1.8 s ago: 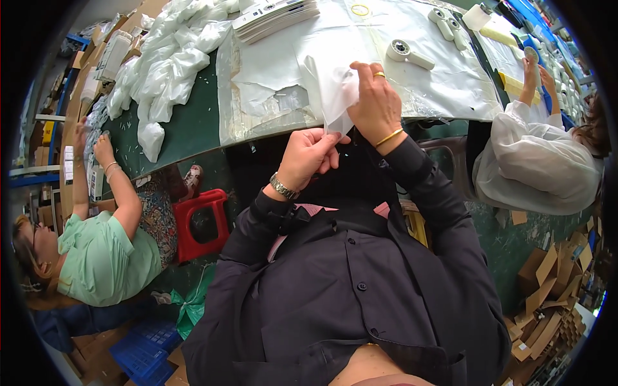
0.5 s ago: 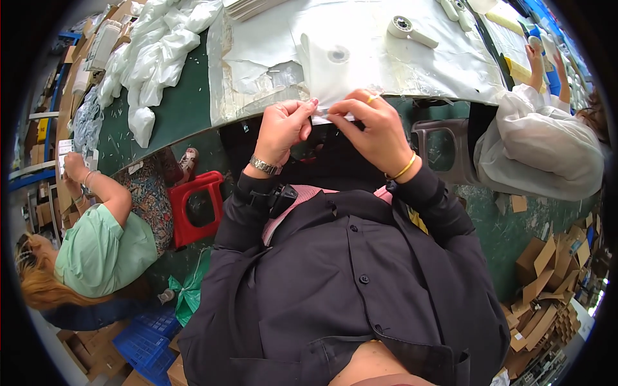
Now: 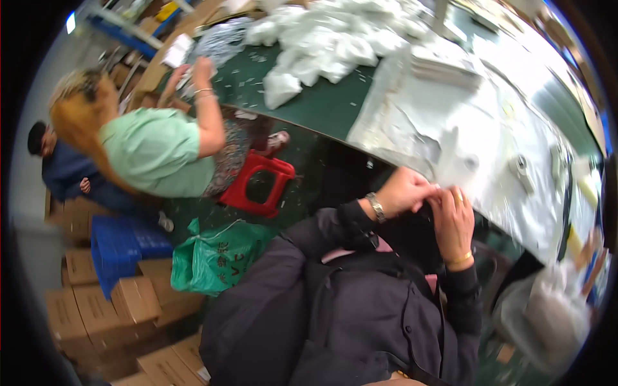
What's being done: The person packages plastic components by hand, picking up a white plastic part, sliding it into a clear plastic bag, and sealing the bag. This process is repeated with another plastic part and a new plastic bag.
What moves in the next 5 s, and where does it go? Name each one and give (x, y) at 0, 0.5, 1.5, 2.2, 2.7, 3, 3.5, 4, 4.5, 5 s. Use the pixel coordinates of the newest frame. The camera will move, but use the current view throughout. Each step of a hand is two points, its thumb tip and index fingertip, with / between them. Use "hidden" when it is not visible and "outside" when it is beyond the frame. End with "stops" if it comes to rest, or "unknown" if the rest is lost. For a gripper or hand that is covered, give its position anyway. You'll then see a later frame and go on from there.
white handheld mini fan: (465, 154) (462, 154) (453, 162) (449, 158) (447, 156) (451, 153) (455, 155) (444, 144) hidden hidden
translucent plastic bag: (462, 161) (459, 166) (444, 179) (449, 166) (449, 166) (451, 162) (458, 160) (444, 145) (273, 90) (277, 89)
left hand: (437, 187)/(429, 201) (438, 180)/(426, 195) (424, 189)/(437, 181) (438, 148)/(428, 151) (441, 147)/(432, 150) (442, 147)/(434, 144) (462, 173)/(448, 132) (441, 148)/(430, 123) (286, 90)/(258, 92) (322, 97)/(301, 89)
right hand: (433, 200)/(438, 200) (460, 207)/(462, 207) (447, 205)/(448, 192) (468, 168)/(467, 181) (468, 169)/(467, 184) (467, 168)/(468, 179) (478, 173)/(480, 171) unknown

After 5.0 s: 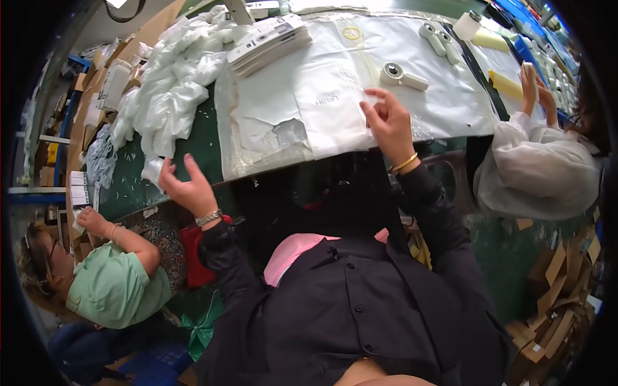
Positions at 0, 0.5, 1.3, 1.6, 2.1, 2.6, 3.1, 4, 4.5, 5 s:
white handheld mini fan: (402, 77) (394, 84) (349, 141) (350, 160) (343, 147) (342, 143) (328, 132) (331, 102) (332, 111) (338, 108)
translucent plastic bag: (333, 111) (333, 111) (331, 110) (331, 110) (328, 108) (321, 107) (311, 115) (331, 119) (338, 126) (337, 131)
left hand: (188, 154)/(169, 160) (325, 144)/(321, 130) (327, 133)/(326, 130) (325, 128)/(325, 126) (328, 132)/(329, 125) (335, 146)/(332, 151) (325, 153)/(330, 156) (321, 156)/(323, 165) (300, 156)/(301, 169) (310, 148)/(314, 167)
right hand: (362, 104)/(365, 93) (378, 84)/(402, 74) (357, 167)/(351, 141) (359, 182)/(348, 155) (346, 160)/(346, 125) (347, 152)/(347, 124) (335, 148)/(340, 117) (358, 144)/(359, 122) (352, 167)/(355, 150) (369, 178)/(368, 168)

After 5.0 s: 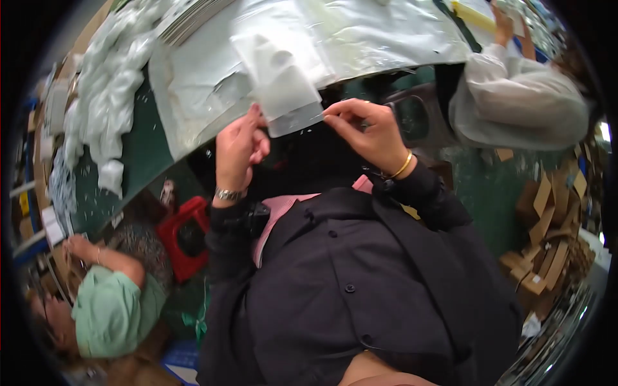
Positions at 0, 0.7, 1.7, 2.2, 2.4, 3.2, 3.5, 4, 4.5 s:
white handheld mini fan: (274, 55) (272, 68) (272, 81) (256, 68) (266, 63) (265, 67) (266, 66) (266, 83) (265, 83)
translucent plastic bag: (278, 79) (278, 84) (275, 87) (275, 83) (273, 87) (270, 87) (270, 84) (268, 106) (265, 113)
left hand: (254, 107)/(264, 126) (268, 110)/(268, 128) (280, 111)/(294, 122) (270, 107)/(277, 130) (277, 121)/(280, 135) (261, 121)/(266, 137) (263, 122)/(269, 137) (244, 126)/(252, 139) (243, 121)/(244, 104)
right hand: (326, 123)/(323, 112) (286, 125)/(287, 120) (290, 122)/(287, 115) (300, 95)/(305, 95) (307, 84)/(297, 73) (280, 130)/(277, 124) (274, 134)/(275, 126) (358, 75)/(352, 76) (305, 114)/(292, 97)

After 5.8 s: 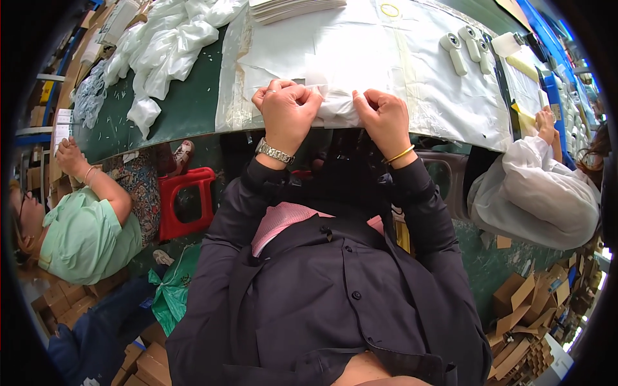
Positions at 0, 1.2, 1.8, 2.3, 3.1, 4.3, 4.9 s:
translucent plastic bag: (144, 115) (144, 115) (139, 114) (138, 86) (129, 82) hidden hidden
white handheld mini fan: (330, 96) (317, 77) hidden hidden hidden hidden hidden
translucent plastic bag: (334, 103) (318, 79) (175, 94) (178, 63) (164, 59) hidden hidden
pile of white bagged parts: (169, 46) (169, 46) (169, 46) (176, 15) (184, 9) stops
left hand: (319, 92)/(308, 104) (308, 86)/(287, 68) (191, 97)/(150, 90) (189, 75)/(163, 57) (168, 69)/(153, 50) (181, 81)/(172, 71) (230, 95)/(228, 87)
right hand: (353, 93)/(362, 108) (358, 90)/(369, 105) (360, 93)/(372, 111) (361, 97)/(373, 115) (366, 96)/(376, 115) (472, 133)/(474, 131) (461, 51)/(473, 56)

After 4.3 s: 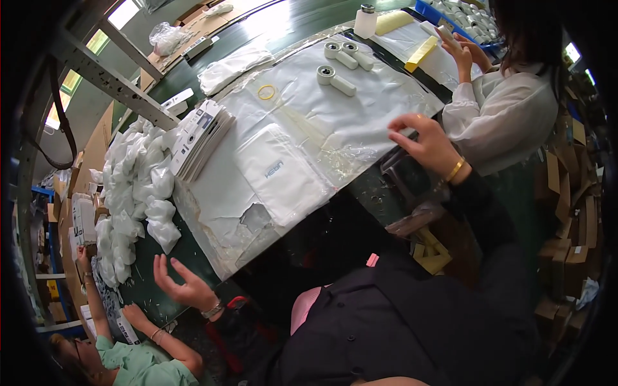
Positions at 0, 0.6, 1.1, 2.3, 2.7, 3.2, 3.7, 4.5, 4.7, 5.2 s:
white handheld mini fan: (335, 80) (335, 80) (335, 80) (335, 80) (335, 80) (335, 80) (335, 80) (335, 80) (335, 80) (321, 111)
white handheld mini fan: (340, 55) (338, 55) (339, 87) (341, 104) stops
white handheld mini fan: (357, 55) (354, 53) (353, 79) (363, 102) stops
left hand: (172, 259)/(160, 255) (212, 248)/(206, 243) (214, 245)/(210, 240) (335, 244)/(333, 237) (346, 244)/(346, 234) (289, 223)/(283, 212) (310, 231)/(291, 210) (308, 227)/(289, 208) (305, 226)/(288, 208) (293, 225)/(285, 211)
right hand: (394, 134)/(396, 131) (341, 68)/(352, 61) (349, 101)/(356, 94) (356, 269)/(350, 266) (350, 261)/(345, 258) (317, 125)/(316, 103) (331, 148)/(274, 169) (330, 153)/(276, 176) (326, 154)/(273, 178) (319, 119)/(321, 100)

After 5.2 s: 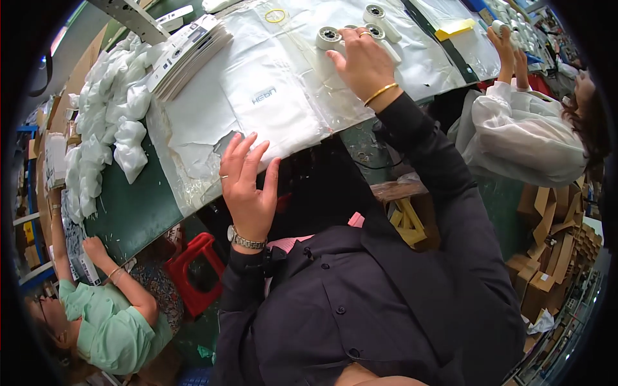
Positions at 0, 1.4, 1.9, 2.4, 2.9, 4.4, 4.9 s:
white handheld mini fan: (333, 42) (325, 77) (316, 98) (293, 125) (297, 124) (282, 144) (268, 128)
translucent plastic bag: (273, 104) (273, 104) (273, 104) (263, 104) (265, 106) (258, 121) (264, 134)
left hand: (273, 161)/(267, 143) (257, 159)/(251, 142) (261, 151)/(252, 137) (275, 132)/(267, 128) (270, 131)/(263, 132) (287, 157)/(285, 156) (277, 162)/(280, 167)
right hand: (329, 49)/(337, 31) (320, 102)/(322, 81) (322, 120)/(332, 94) (303, 145)/(317, 116) (308, 142)/(323, 118) (293, 158)/(294, 130) (278, 138)/(272, 107)

